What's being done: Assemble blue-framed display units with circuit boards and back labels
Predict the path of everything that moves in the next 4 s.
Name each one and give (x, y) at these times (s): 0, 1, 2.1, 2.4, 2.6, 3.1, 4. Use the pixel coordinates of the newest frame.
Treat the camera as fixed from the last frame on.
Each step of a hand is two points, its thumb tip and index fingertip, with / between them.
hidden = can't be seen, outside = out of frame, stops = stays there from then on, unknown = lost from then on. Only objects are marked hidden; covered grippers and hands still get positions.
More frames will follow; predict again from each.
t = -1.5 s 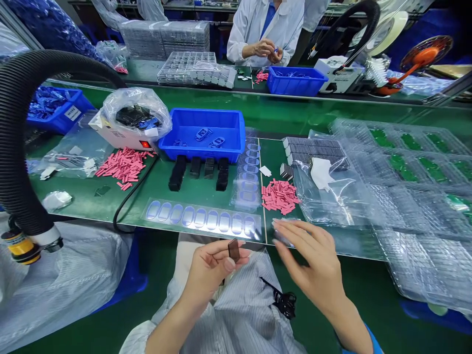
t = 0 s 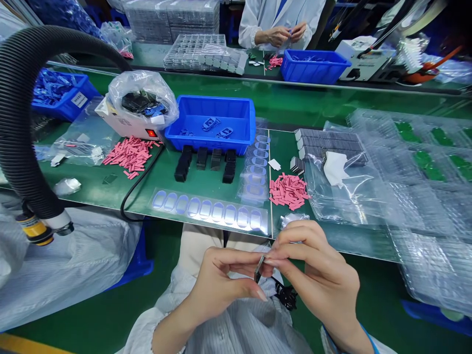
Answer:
dark glass display panel: (260, 267) (249, 239) hidden hidden (308, 212) (304, 210) (308, 212)
blue plastic display frame: (226, 132) (226, 132) (226, 132) (226, 132) (225, 127) (223, 118) (264, 206)
left hand: (275, 298)/(275, 261) (258, 251)/(249, 229) (256, 226)/(255, 203) (234, 134)/(230, 128) (232, 125)/(229, 122) (229, 117)/(226, 118) (269, 214)/(265, 191)
right hand: (274, 252)/(270, 261) (305, 229)/(306, 233) unknown

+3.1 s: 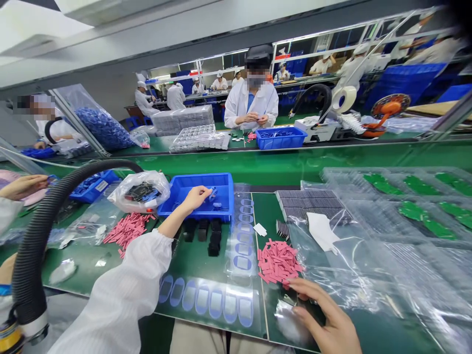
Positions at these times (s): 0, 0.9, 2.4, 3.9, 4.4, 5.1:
dark glass display panel: (292, 296) (294, 301) outside hidden hidden outside
blue plastic display frame: (210, 192) (236, 298) outside hidden hidden outside
white backlight plate: (260, 229) (260, 229) (260, 229) (271, 349) outside (251, 338)
left hand: (214, 191)/(213, 190) (235, 314)/(236, 279) outside/(213, 334) unknown
right hand: (294, 301)/(290, 289) (298, 312)/(296, 297) outside/(224, 352) outside outside (308, 342)/(295, 332)

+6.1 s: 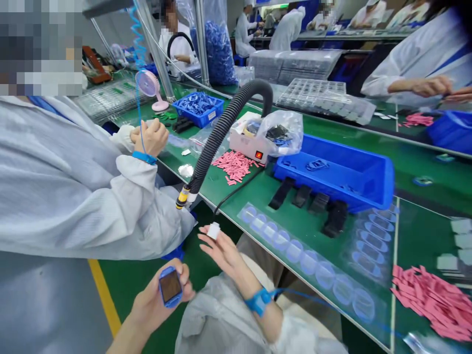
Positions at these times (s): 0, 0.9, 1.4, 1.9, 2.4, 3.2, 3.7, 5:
dark glass display panel: (170, 286) (170, 240) (179, 234) (264, 282) (416, 334) outside hidden hidden
blue plastic display frame: (170, 287) (170, 241) (179, 235) (264, 282) (418, 336) outside (449, 352) (419, 339)
white backlight plate: (214, 231) (188, 215) (202, 243) (369, 295) outside hidden outside outside
left hand: (159, 279)/(176, 273) (169, 236)/(177, 230) (178, 231)/(183, 223) (252, 268)/(265, 263) (399, 326)/(405, 303) outside/(459, 325) outside/(442, 325) (409, 323)/(410, 314)
right hand: (216, 232)/(208, 228) (191, 214)/(184, 215) (203, 241)/(197, 242) (366, 301)/(330, 271) outside/(436, 332) outside outside outside

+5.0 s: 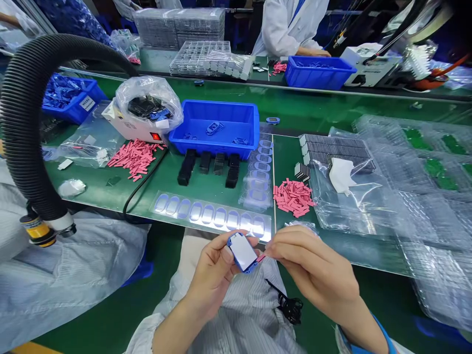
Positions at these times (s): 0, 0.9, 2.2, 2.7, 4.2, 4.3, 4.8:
dark glass display panel: hidden hidden hidden hidden (234, 211) (234, 210) (254, 194)
blue plastic display frame: (243, 253) (249, 245) (255, 252) (247, 249) (234, 212) (234, 211) (254, 195)
white backlight plate: (243, 251) (249, 244) (255, 252) (245, 247) hidden hidden hidden
small pink connector strip: (260, 258) (262, 250) (271, 254) hidden hidden hidden hidden
left hand: (233, 246)/(245, 234) (240, 242)/(247, 227) (246, 263)/(244, 233) (236, 259)/(264, 254) (231, 204)/(234, 199) (231, 204)/(234, 199) (254, 189)/(255, 186)
right hand: (283, 254)/(267, 258) (281, 286)/(263, 264) (267, 267)/(264, 238) (254, 255)/(254, 240) (274, 241)/(262, 236) (275, 242)/(268, 239) (272, 254)/(267, 239)

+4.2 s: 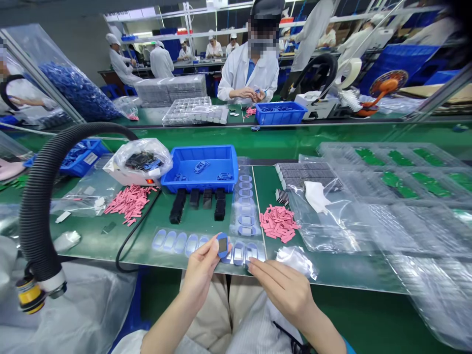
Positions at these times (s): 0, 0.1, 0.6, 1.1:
dark glass display panel: (223, 246) (223, 245) (238, 228) (245, 233)
blue plastic display frame: (223, 247) (223, 246) (238, 229) (245, 233)
left hand: (219, 239)/(223, 233) (219, 239)/(223, 234) (236, 223)/(239, 219) (243, 228)/(246, 221)
right hand: (263, 273)/(251, 269) (263, 274)/(255, 271) (259, 287)/(253, 272) (253, 238)/(249, 226)

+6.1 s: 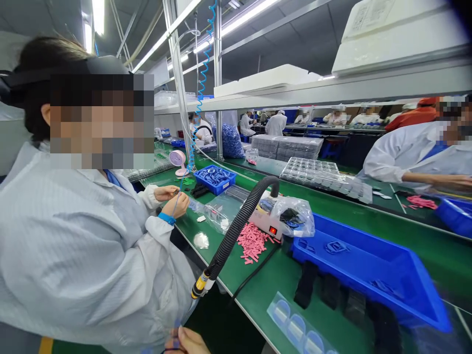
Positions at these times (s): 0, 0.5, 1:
oval blue-edged lens cover: hidden (195, 330) (198, 352)
right hand: (182, 324)/(171, 332) (200, 323)/(190, 328) (202, 342)/(191, 349)

